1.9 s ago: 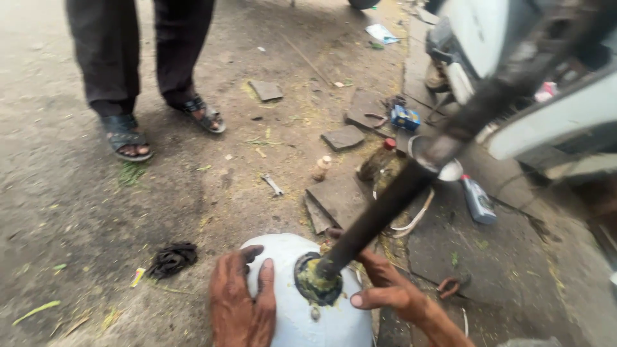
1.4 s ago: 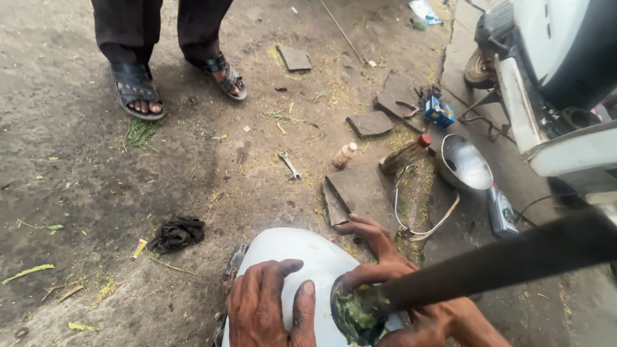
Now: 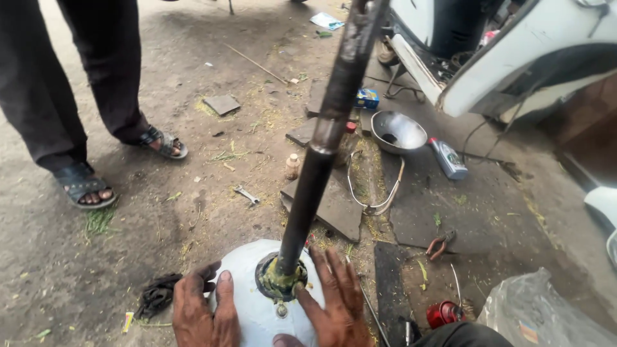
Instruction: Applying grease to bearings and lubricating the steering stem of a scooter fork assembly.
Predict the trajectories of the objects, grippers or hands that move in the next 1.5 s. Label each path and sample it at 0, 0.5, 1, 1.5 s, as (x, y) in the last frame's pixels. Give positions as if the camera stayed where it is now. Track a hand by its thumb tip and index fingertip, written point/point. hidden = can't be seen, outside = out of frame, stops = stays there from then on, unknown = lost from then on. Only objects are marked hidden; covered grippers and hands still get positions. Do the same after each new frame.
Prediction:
right hand: (287, 328)/(303, 289) (330, 295)/(329, 292) (342, 285)/(335, 288) (372, 251)/(310, 270)

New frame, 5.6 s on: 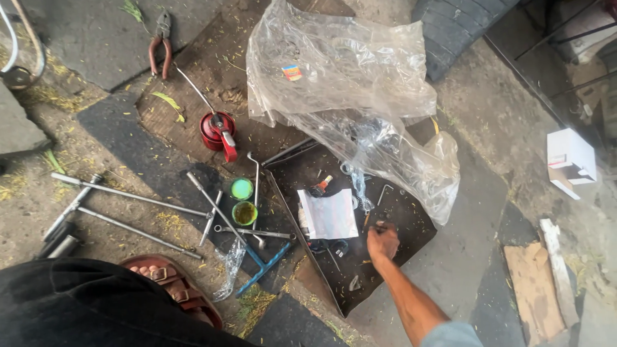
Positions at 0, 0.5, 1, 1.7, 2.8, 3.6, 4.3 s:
thin wooden stick: (366, 222) (292, 252) outside outside outside outside outside
right hand: (370, 224)/(377, 222) (315, 209)/(326, 201) outside unknown

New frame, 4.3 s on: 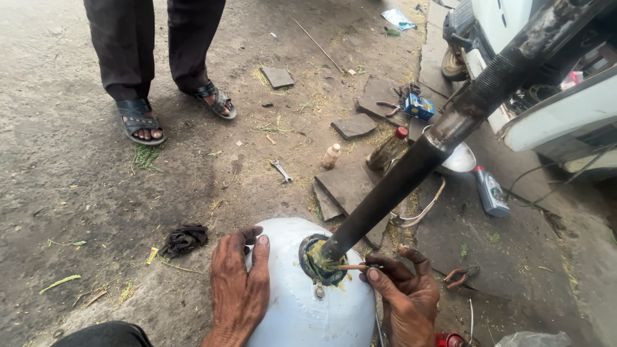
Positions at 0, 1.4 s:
thin wooden stick: (354, 267) (326, 273)
right hand: (377, 271)/(398, 251) (349, 276)/(361, 255)

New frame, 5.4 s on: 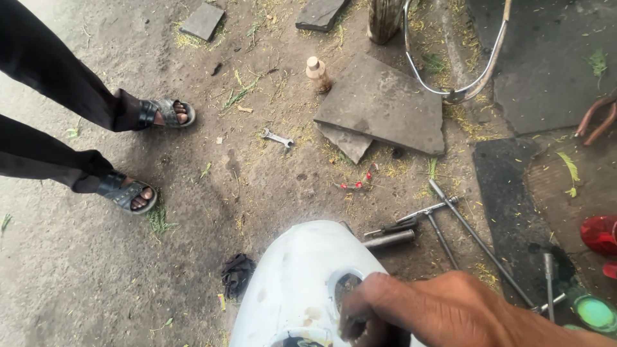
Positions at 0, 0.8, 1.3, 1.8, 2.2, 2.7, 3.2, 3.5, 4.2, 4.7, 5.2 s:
scooter fork with steering stem and white fender: hidden hidden (336, 280) (324, 309) (320, 337) outside outside outside outside outside outside
thin wooden stick: hidden outside outside outside outside outside (348, 303) (368, 266) hidden hidden hidden
right hand: (378, 331)/(356, 298) outside outside outside/(417, 330) outside outside unknown

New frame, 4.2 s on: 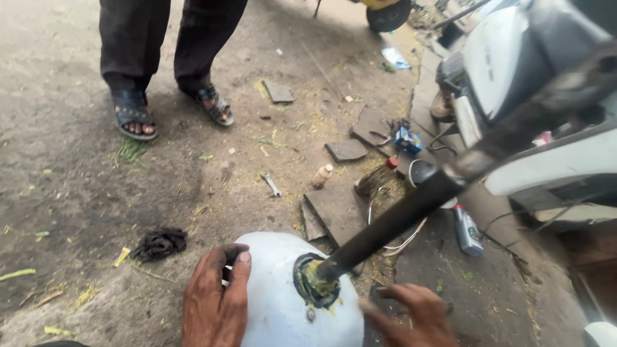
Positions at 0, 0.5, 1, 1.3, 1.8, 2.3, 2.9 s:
right hand: (380, 324)/(365, 307) (321, 324)/(313, 287) (353, 291)/(331, 242) (355, 304)/(338, 253) (332, 308)/(324, 289) (305, 323)/(307, 285) (307, 308)/(334, 289)

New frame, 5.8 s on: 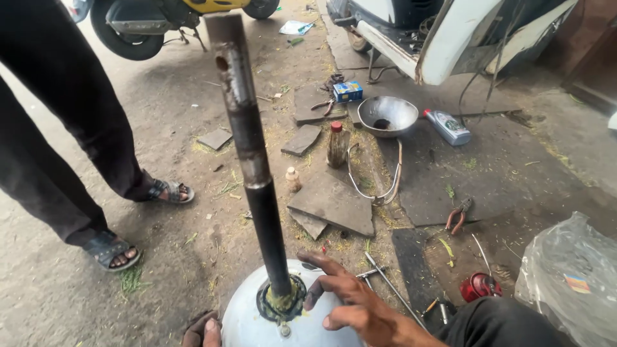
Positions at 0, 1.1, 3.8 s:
right hand: (333, 322)/(316, 310) (280, 344)/(289, 304) (346, 266)/(308, 266)

